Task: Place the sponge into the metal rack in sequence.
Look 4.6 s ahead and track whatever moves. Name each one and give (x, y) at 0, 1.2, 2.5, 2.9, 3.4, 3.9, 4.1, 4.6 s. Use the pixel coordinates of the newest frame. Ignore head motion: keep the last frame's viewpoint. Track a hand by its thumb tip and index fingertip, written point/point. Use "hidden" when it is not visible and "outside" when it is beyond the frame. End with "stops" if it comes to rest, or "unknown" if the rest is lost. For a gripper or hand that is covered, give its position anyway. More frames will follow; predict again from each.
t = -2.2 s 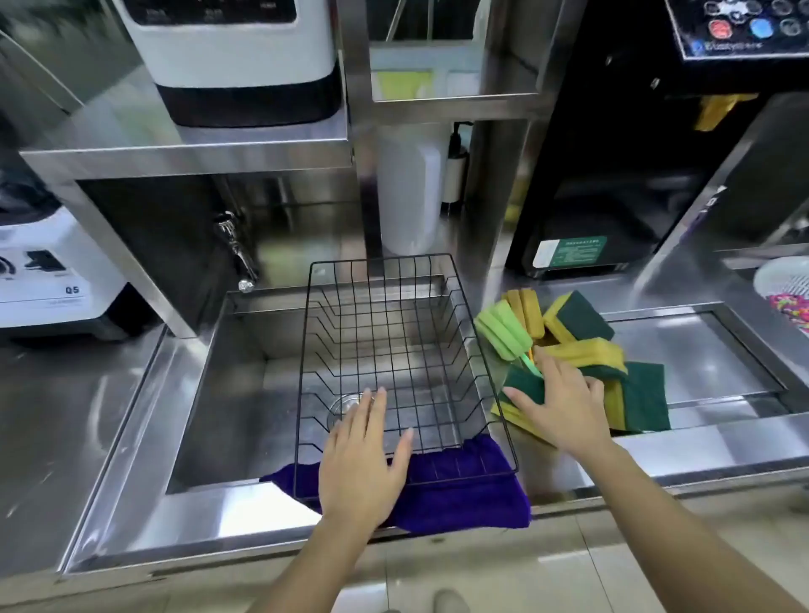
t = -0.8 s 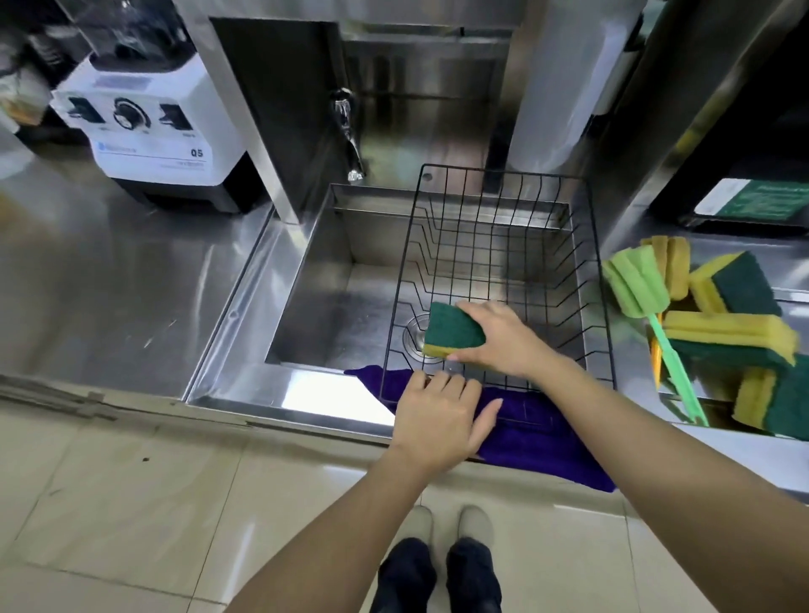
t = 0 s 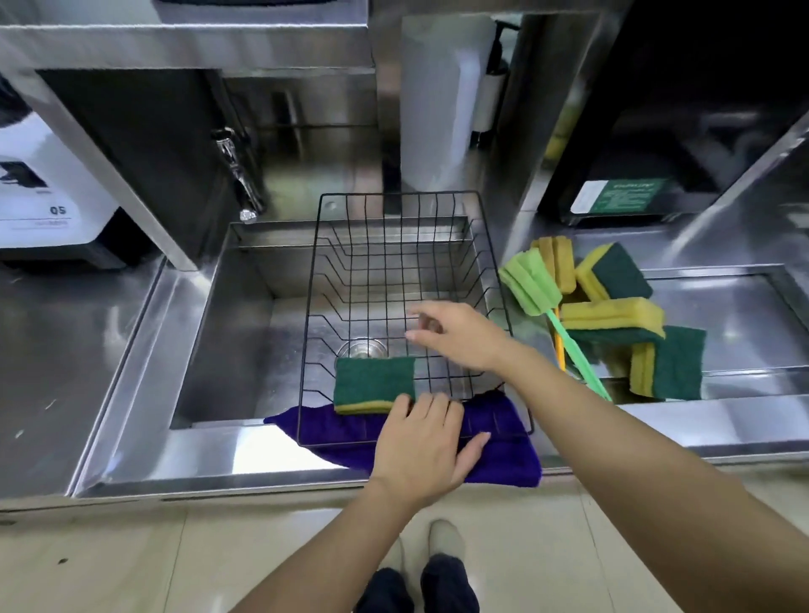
green and yellow sponge: (612, 320) (546, 236) (376, 335) stops
green and yellow sponge: (669, 363) (669, 363) (669, 363) (669, 363) (639, 340) (641, 350) (645, 349) (581, 226)
left hand: (477, 424)/(443, 415) (495, 427)/(447, 412) (438, 427)/(400, 412) (463, 426)/(428, 405) (531, 429)/(487, 418) (529, 427)/(486, 420) (531, 428)/(486, 419) (489, 422)/(447, 408)
right hand: (406, 332)/(404, 309) (552, 213)/(593, 187) (378, 324)/(401, 311) (432, 293)/(452, 269) (632, 343)/(674, 330) (630, 364)/(689, 367) (643, 361)/(692, 357) (586, 221)/(628, 219)

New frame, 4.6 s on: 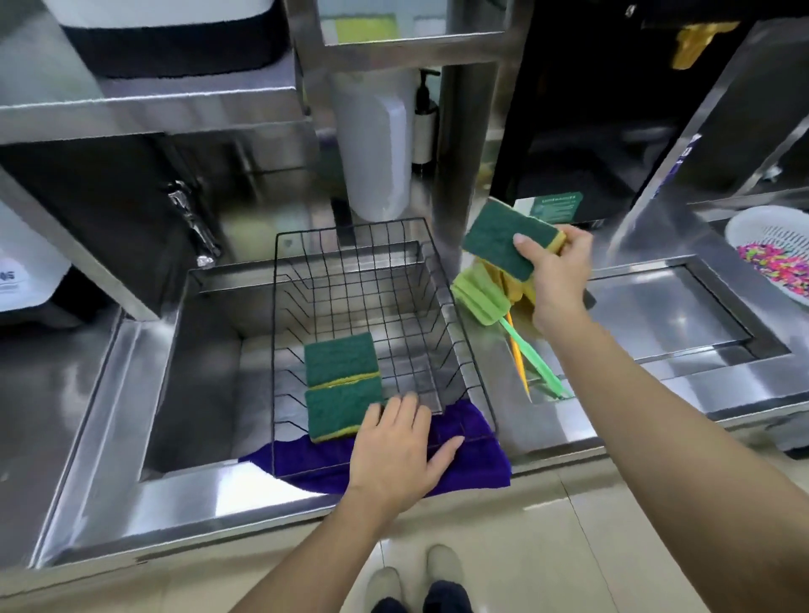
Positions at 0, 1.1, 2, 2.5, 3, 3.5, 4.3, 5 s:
green and yellow sponge: (511, 239) (337, 315) stops
dark green and yellow sponge: (587, 298) (587, 298) (587, 298) (546, 285) (564, 278) (440, 224) (332, 261) (330, 283)
left hand: (453, 428)/(415, 422) (385, 422)/(354, 430) (415, 417)/(379, 426) (480, 414)/(441, 425) (486, 411)/(448, 410) (415, 413)/(382, 423) (393, 416)/(364, 424) (391, 417)/(365, 425)
right hand: (513, 234)/(547, 229) (348, 303)/(361, 294) (383, 269)/(381, 266) (541, 295)/(574, 271) (554, 283)/(590, 281) (445, 218)/(476, 203) (343, 252)/(359, 239) (346, 275)/(359, 258)

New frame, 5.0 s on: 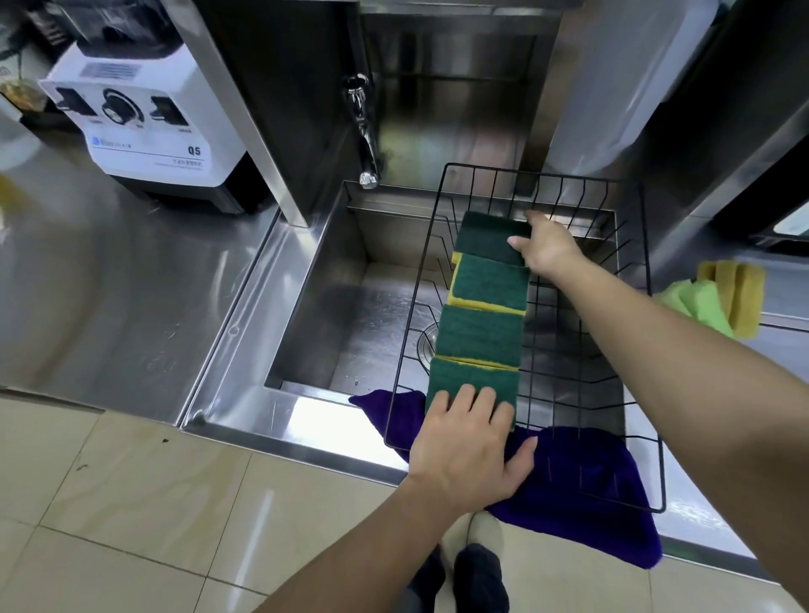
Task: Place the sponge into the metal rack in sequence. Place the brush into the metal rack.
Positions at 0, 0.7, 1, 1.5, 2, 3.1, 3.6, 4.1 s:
green sponge brush: (699, 308) (699, 308) (713, 356) (736, 363) (779, 259) (546, 314) stops
yellow sponge brush with orange handle: (734, 297) (734, 297) (734, 297) (734, 297) (734, 297) (734, 297) (721, 334) (793, 301)
left hand: (526, 430)/(488, 420) (529, 434)/(488, 425) (576, 457)/(526, 443) (571, 455)/(521, 444) (575, 456)/(524, 440) (572, 451)/(523, 438) (624, 474)/(570, 448) (623, 470)/(568, 450)
right hand: (511, 234)/(531, 215) (653, 229)/(682, 206) (676, 327)/(754, 296) (736, 395)/(738, 392) (720, 263)/(714, 284) (555, 329)/(556, 323) (706, 366)/(720, 381) (763, 335)/(735, 363)

